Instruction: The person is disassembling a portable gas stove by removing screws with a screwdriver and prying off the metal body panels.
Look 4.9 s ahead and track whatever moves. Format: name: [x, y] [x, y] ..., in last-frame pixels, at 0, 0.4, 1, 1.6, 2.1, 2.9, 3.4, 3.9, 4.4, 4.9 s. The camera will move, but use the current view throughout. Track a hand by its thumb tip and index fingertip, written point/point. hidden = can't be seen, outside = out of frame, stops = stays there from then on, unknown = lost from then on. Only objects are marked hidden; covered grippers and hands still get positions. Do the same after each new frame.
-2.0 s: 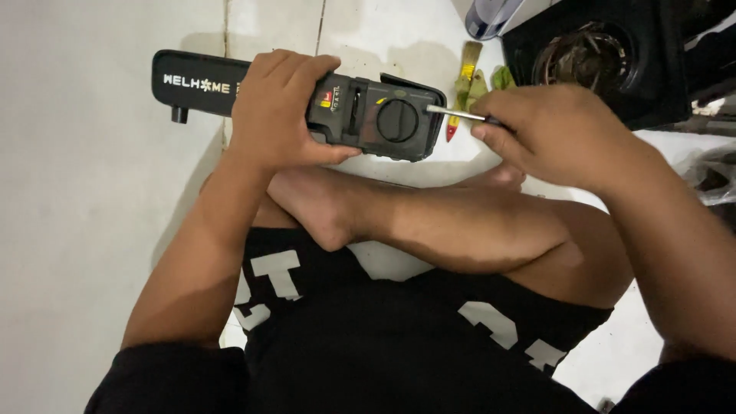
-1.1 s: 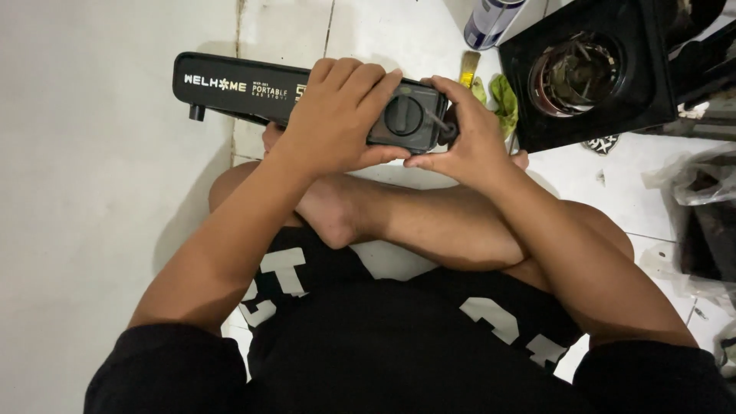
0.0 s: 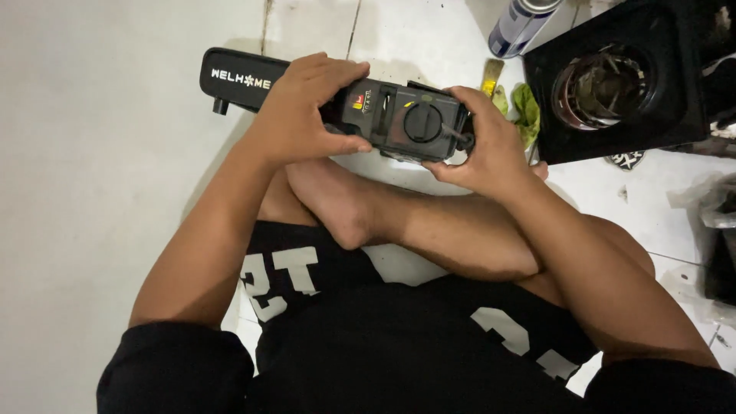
black-handled screwdriver: [461, 138] [459, 136] [463, 136] [458, 139] [471, 132] [475, 147] [471, 150] [471, 152] [467, 153] [470, 146]
left hand: [369, 154]/[366, 69] [366, 168]/[360, 82] [373, 150]/[354, 66] [370, 153]/[343, 88] [363, 147]/[348, 73] [360, 144]/[346, 67] [362, 151]/[341, 80] [361, 152]/[354, 62] [334, 121]/[344, 59] [351, 88]/[370, 55]
right hand: [430, 162]/[453, 90] [430, 161]/[455, 87] [429, 163]/[453, 89] [426, 166]/[450, 92] [428, 172]/[453, 92] [437, 164]/[487, 107] [438, 164]/[489, 107] [441, 162]/[489, 105] [439, 164]/[488, 105] [442, 159]/[492, 97]

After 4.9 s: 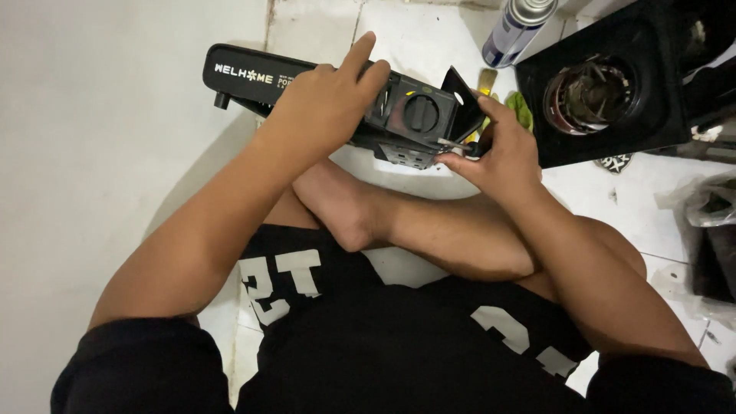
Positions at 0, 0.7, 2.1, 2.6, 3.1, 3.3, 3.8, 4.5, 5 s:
black-handled screwdriver: [468, 147] [469, 154] [469, 147] [461, 152] hidden hidden hidden [440, 157] [438, 159]
left hand: [354, 94]/[372, 63] [381, 152]/[392, 77] [441, 144]/[462, 92] [429, 126]/[437, 114] [440, 124]/[440, 104] [447, 120]/[440, 122] [451, 134]/[443, 125] [407, 137]/[437, 106] [392, 153]/[409, 102]
right hand: [442, 161]/[486, 101] [445, 161]/[487, 100] [438, 153]/[480, 111] [435, 159]/[478, 107] [435, 157]/[476, 108] [426, 158]/[475, 101] [424, 163]/[459, 107] stops

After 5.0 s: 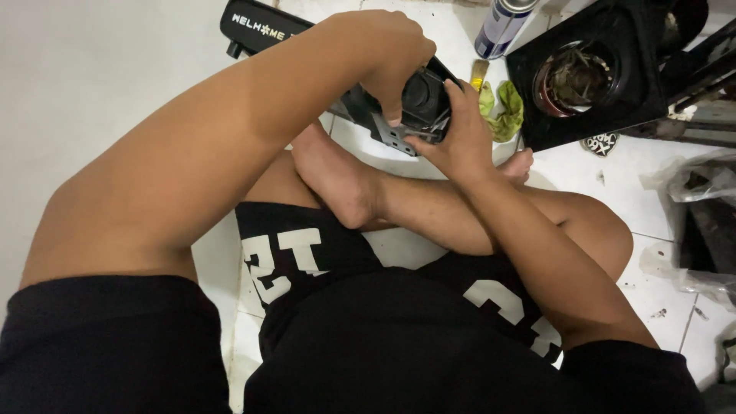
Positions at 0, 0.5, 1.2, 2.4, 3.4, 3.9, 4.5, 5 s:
black portable gas stove: [336, 75] [337, 67] [353, 92] [361, 102] [371, 110] [374, 115] [369, 117] [368, 119]
black-handled screwdriver: [428, 133] [427, 140] [420, 158] [437, 191] [499, 85] [495, 88] [484, 98] [490, 95]
left hand: [383, 124]/[400, 75] [374, 133]/[407, 70] [326, 185]/[337, 158] [329, 174]/[339, 178] [326, 182]/[331, 183] [361, 216]/[275, 159] [330, 204]/[292, 156] [313, 210]/[288, 154]
right hand: [411, 141]/[449, 81] [416, 144]/[444, 85] [411, 150]/[391, 112] [422, 209]/[430, 172] [495, 104]/[491, 90] [491, 104]/[490, 89] [480, 113]/[483, 98] [484, 109]/[484, 92]

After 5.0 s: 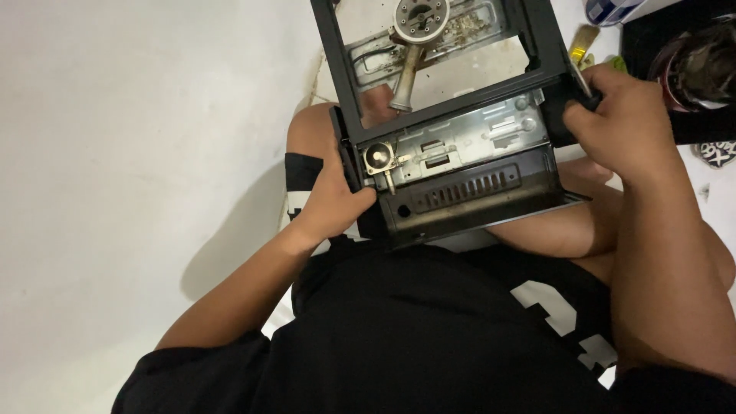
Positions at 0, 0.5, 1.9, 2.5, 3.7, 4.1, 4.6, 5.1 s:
black-handled screwdriver: [588, 95] [583, 95] [565, 100] [568, 100] [562, 97] [569, 93] [573, 94] [578, 96]
left hand: [365, 190]/[349, 125] [384, 204]/[320, 133] [360, 159]/[327, 128] [356, 169]/[330, 115] [334, 133]/[338, 114] [330, 135]/[330, 115] [330, 139]/[334, 103] [327, 141]/[333, 122]
right hand: [577, 110]/[580, 90] [572, 107]/[578, 88] [555, 114]/[555, 99] [556, 115]/[556, 98] [553, 117]/[549, 97] [554, 113]/[552, 94] [556, 115]/[555, 95] [566, 119]/[564, 97]

